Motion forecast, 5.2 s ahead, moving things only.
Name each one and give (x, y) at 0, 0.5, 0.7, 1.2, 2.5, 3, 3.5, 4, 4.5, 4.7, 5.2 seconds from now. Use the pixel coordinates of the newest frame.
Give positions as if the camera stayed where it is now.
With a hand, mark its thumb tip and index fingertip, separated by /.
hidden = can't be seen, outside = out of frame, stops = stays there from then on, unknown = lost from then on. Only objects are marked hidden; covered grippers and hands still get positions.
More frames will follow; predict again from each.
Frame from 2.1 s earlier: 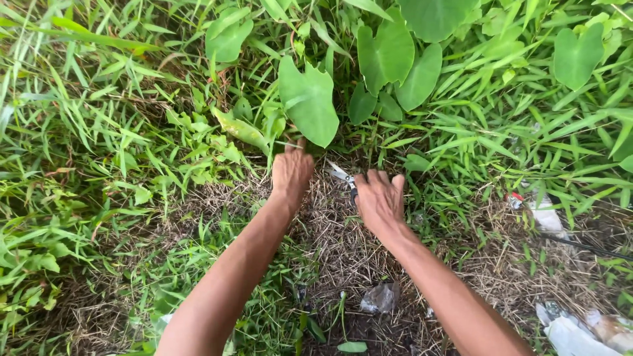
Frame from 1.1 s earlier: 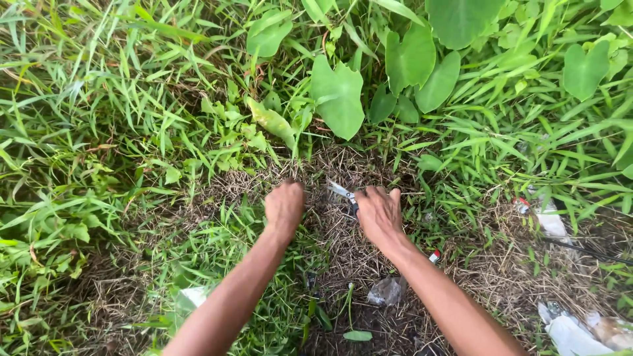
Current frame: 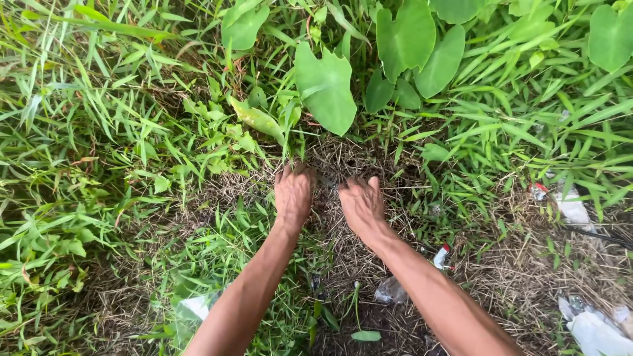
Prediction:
black-handled scissors: (335, 186) (342, 204) (336, 212) (428, 224) outside outside outside (588, 144) (490, 194) (427, 226) (491, 205)
left hand: (301, 180)/(310, 175) (245, 209)/(250, 209) (241, 230)/(232, 209) (343, 209)/(334, 203) (453, 273)/(438, 274) (421, 244)/(415, 248) (580, 177)/(611, 109) (523, 135)/(506, 139) (418, 181)/(406, 175) (339, 222)/(330, 227) (442, 168)/(434, 133)
right hand: (353, 195)/(348, 194) (359, 226)/(358, 203) (354, 231)/(352, 210) (428, 232)/(423, 217) outside outside outside (614, 168)/(627, 150) (504, 221)/(531, 202) (440, 248)/(460, 224) (496, 236)/(525, 219)

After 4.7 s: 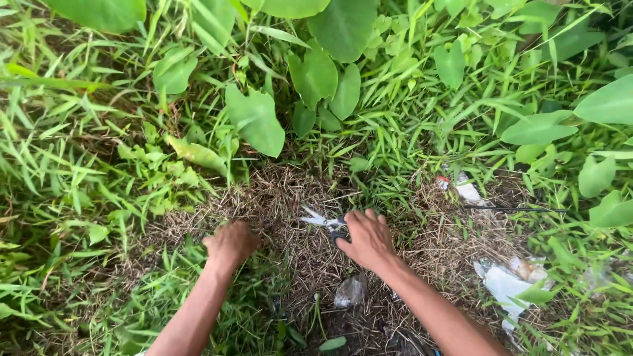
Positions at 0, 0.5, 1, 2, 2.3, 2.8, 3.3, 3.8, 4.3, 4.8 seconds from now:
black-handled scissors: (329, 223) (370, 196) (315, 172) (288, 223) (333, 173) (337, 164) (334, 171) (318, 187) (323, 223) (407, 201)
left hand: (256, 236)/(250, 243) (331, 175)/(319, 148) (276, 167)/(273, 171) (189, 256)/(163, 244) (252, 203)/(247, 203) (322, 146)/(307, 144) (306, 161)/(301, 162) (286, 184)/(279, 193) (231, 253)/(211, 243) (339, 190)/(328, 182)
right hand: (342, 239)/(353, 217) (377, 219)/(394, 203) (324, 189)/(332, 170) (299, 238)/(309, 222) (337, 190)/(352, 183) (344, 182)/(356, 171) (341, 185)/(352, 170) (334, 199)/(341, 185) (333, 241)/(342, 230) (413, 218)/(427, 212)

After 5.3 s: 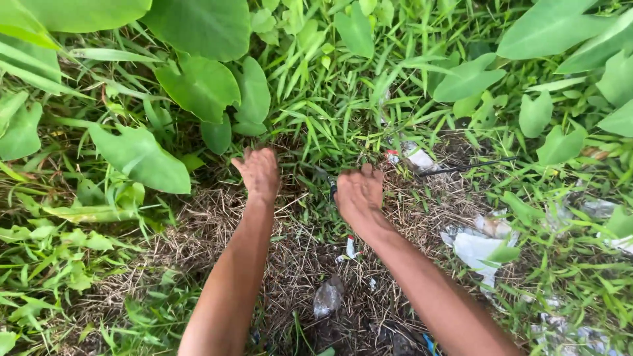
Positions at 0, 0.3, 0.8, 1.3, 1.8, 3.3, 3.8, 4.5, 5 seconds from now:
black-handled scissors: (331, 184) (315, 179) (304, 187) (292, 243) (389, 215) (321, 227) (335, 249) (378, 247) (377, 251)
left hand: (258, 165)/(263, 169) (251, 171)/(250, 165) (229, 185)/(229, 176) (214, 268)/(208, 254) (306, 204)/(305, 200) (276, 206)/(281, 216) (260, 225)/(257, 228) (321, 236)/(327, 237) (312, 229)/(317, 233)
right hand: (345, 186)/(343, 192) (333, 182)/(331, 193) (323, 196)/(323, 186) (311, 254)/(318, 237) (412, 233)/(420, 212) (351, 230)/(356, 236) (349, 268)/(354, 228) (388, 264)/(398, 240) (390, 269)/(400, 252)

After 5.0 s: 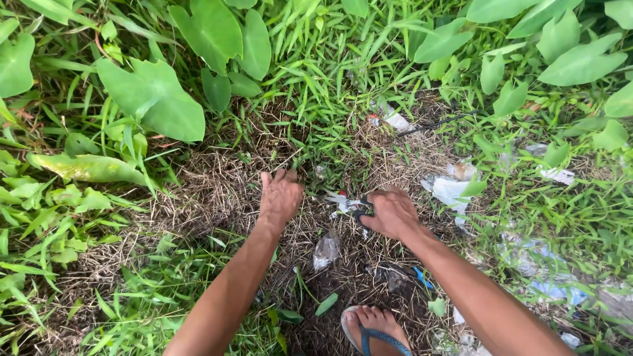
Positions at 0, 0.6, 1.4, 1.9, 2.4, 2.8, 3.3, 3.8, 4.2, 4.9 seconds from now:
black-handled scissors: (353, 205) (331, 209) (367, 195) (355, 193) (284, 207) (344, 181) (328, 174) (314, 168) (316, 164) (320, 184)
left hand: (292, 192)/(297, 197) (294, 194)/(294, 198) (316, 174)/(299, 180) (268, 184)/(263, 181) (204, 207)/(199, 203) (305, 160)/(313, 156) (275, 157)/(278, 158) (273, 158)/(278, 161) (273, 164)/(276, 164) (221, 217)/(218, 219)
right hand: (366, 218)/(373, 203) (348, 208)/(351, 207) (379, 212)/(388, 190) (368, 207)/(377, 185) (303, 222)/(308, 199) (356, 197)/(373, 189) (342, 187)/(354, 185) (328, 168)/(326, 159) (328, 181)/(333, 157) (341, 200)/(342, 170)

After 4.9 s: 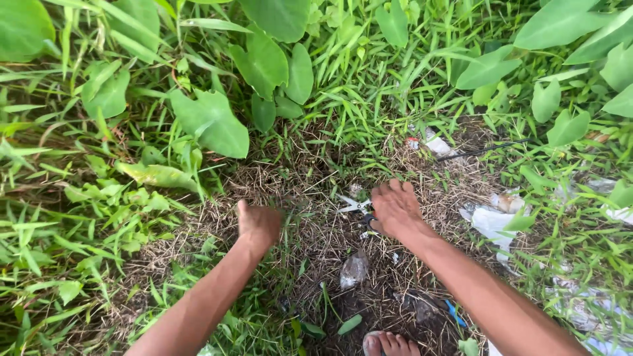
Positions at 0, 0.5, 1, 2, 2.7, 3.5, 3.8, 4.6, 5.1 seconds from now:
black-handled scissors: (360, 207) (396, 194) (391, 180) (362, 165) (366, 187) (288, 215) (311, 230) (407, 219) (397, 214)
left hand: (265, 231)/(262, 233) (323, 183)/(334, 174) (322, 178)/(330, 170) (324, 166)/(331, 169) (287, 172)/(298, 173) (206, 228)/(209, 230) (237, 260)/(222, 242) (358, 207)/(361, 206) (342, 211)/(346, 213)
right hand: (381, 225)/(383, 194) (406, 212)/(423, 201) (406, 193)/(411, 181) (381, 168)/(380, 162) (381, 199)/(395, 189) (314, 217)/(311, 211) (330, 246)/(333, 221) (420, 236)/(431, 221) (438, 214)/(439, 219)

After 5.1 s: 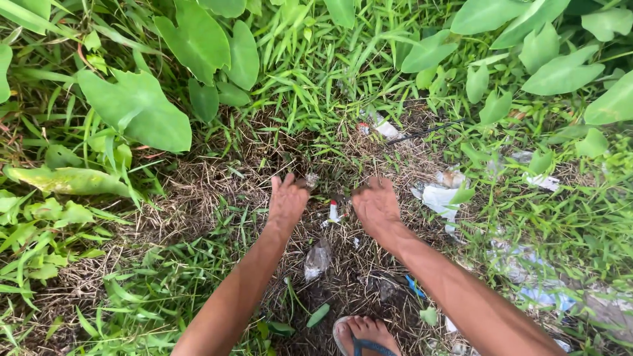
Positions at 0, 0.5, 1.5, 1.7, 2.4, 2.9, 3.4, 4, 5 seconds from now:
black-handled scissors: (347, 199) (335, 197) (341, 191) (331, 196) (317, 189) (315, 193) (309, 193) (302, 193) (366, 199)
left hand: (292, 201)/(297, 203) (279, 199)/(287, 197) (295, 195)/(273, 197) (275, 188)/(277, 194) (287, 192)/(292, 185) (267, 183)/(277, 178) (275, 189)/(283, 187) (266, 188)/(273, 192) (269, 196)/(257, 182)
right hand: (386, 196)/(387, 200) (354, 204)/(357, 200) (356, 206)/(364, 192) (350, 207)/(352, 191) (348, 177)/(335, 173) (345, 179)/(339, 178) (337, 179)/(338, 174) (317, 202)/(319, 188) (377, 213)/(381, 201)

